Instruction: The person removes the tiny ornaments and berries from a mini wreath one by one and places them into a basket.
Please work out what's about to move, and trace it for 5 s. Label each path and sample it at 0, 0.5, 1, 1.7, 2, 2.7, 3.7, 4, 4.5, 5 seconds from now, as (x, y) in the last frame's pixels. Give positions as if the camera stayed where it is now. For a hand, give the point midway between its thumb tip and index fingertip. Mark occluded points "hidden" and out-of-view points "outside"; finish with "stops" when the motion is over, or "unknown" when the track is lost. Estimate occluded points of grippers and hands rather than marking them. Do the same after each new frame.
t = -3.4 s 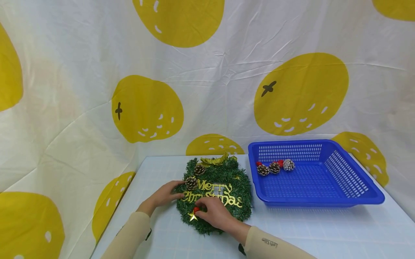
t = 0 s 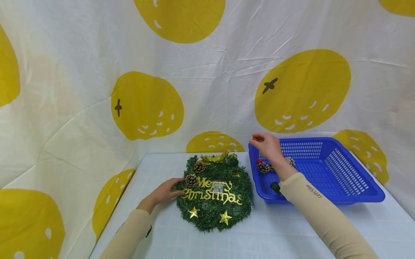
small red berry ornament: (255, 139) hidden hidden (267, 161) stops
right hand: (252, 139) (264, 141) (273, 149) (272, 148) (262, 139) (227, 144) (199, 172) (195, 177) (192, 180) (191, 180)

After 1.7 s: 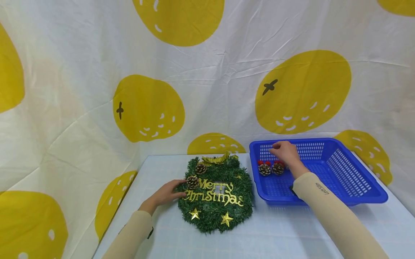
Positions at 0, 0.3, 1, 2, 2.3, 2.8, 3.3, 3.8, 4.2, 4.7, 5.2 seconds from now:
brown pine cone: (192, 182) (192, 182) (192, 182) (192, 182) (192, 182) (192, 182) (192, 181) (192, 180) (192, 181) (197, 174) (206, 157)
right hand: (272, 149) (263, 140) (227, 145) (199, 173) (196, 178) (193, 181) (192, 182) (191, 181) (190, 182) (194, 174) (204, 157)

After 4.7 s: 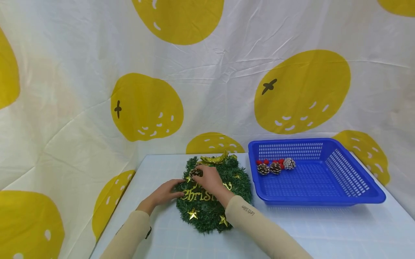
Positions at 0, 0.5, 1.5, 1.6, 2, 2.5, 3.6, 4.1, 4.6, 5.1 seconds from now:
brown pine cone: (195, 173) (205, 156) (242, 132) (247, 133) (259, 137) (269, 143) (271, 159) stops
right hand: (193, 174) (203, 156) (241, 130) (246, 131) (257, 135) (266, 144) (264, 145) (251, 142) (233, 142) (217, 146)

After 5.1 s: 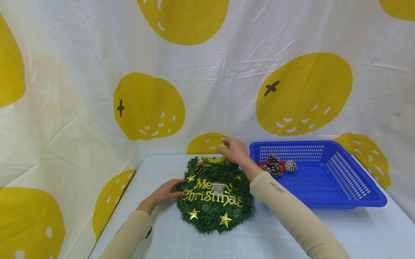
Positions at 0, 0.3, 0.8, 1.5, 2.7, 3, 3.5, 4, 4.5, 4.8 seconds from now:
brown pine cone: (200, 168) (200, 168) (200, 168) (201, 167) (200, 167) (202, 163) (219, 141) (234, 134) (243, 132) (254, 133)
right hand: (219, 147) (208, 155) (202, 165) (199, 168) (196, 168) (197, 163) (215, 140) (230, 132) (240, 130) (251, 131)

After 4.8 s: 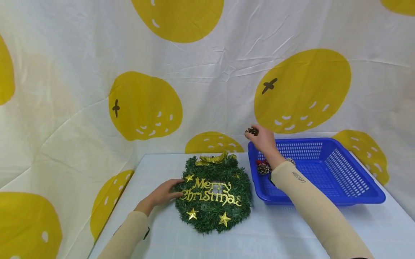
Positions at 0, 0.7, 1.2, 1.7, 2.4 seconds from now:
brown pine cone: (252, 132) (277, 138) (285, 144) (285, 148) hidden
right hand: (249, 130) (275, 139) (284, 147) (284, 150) unknown

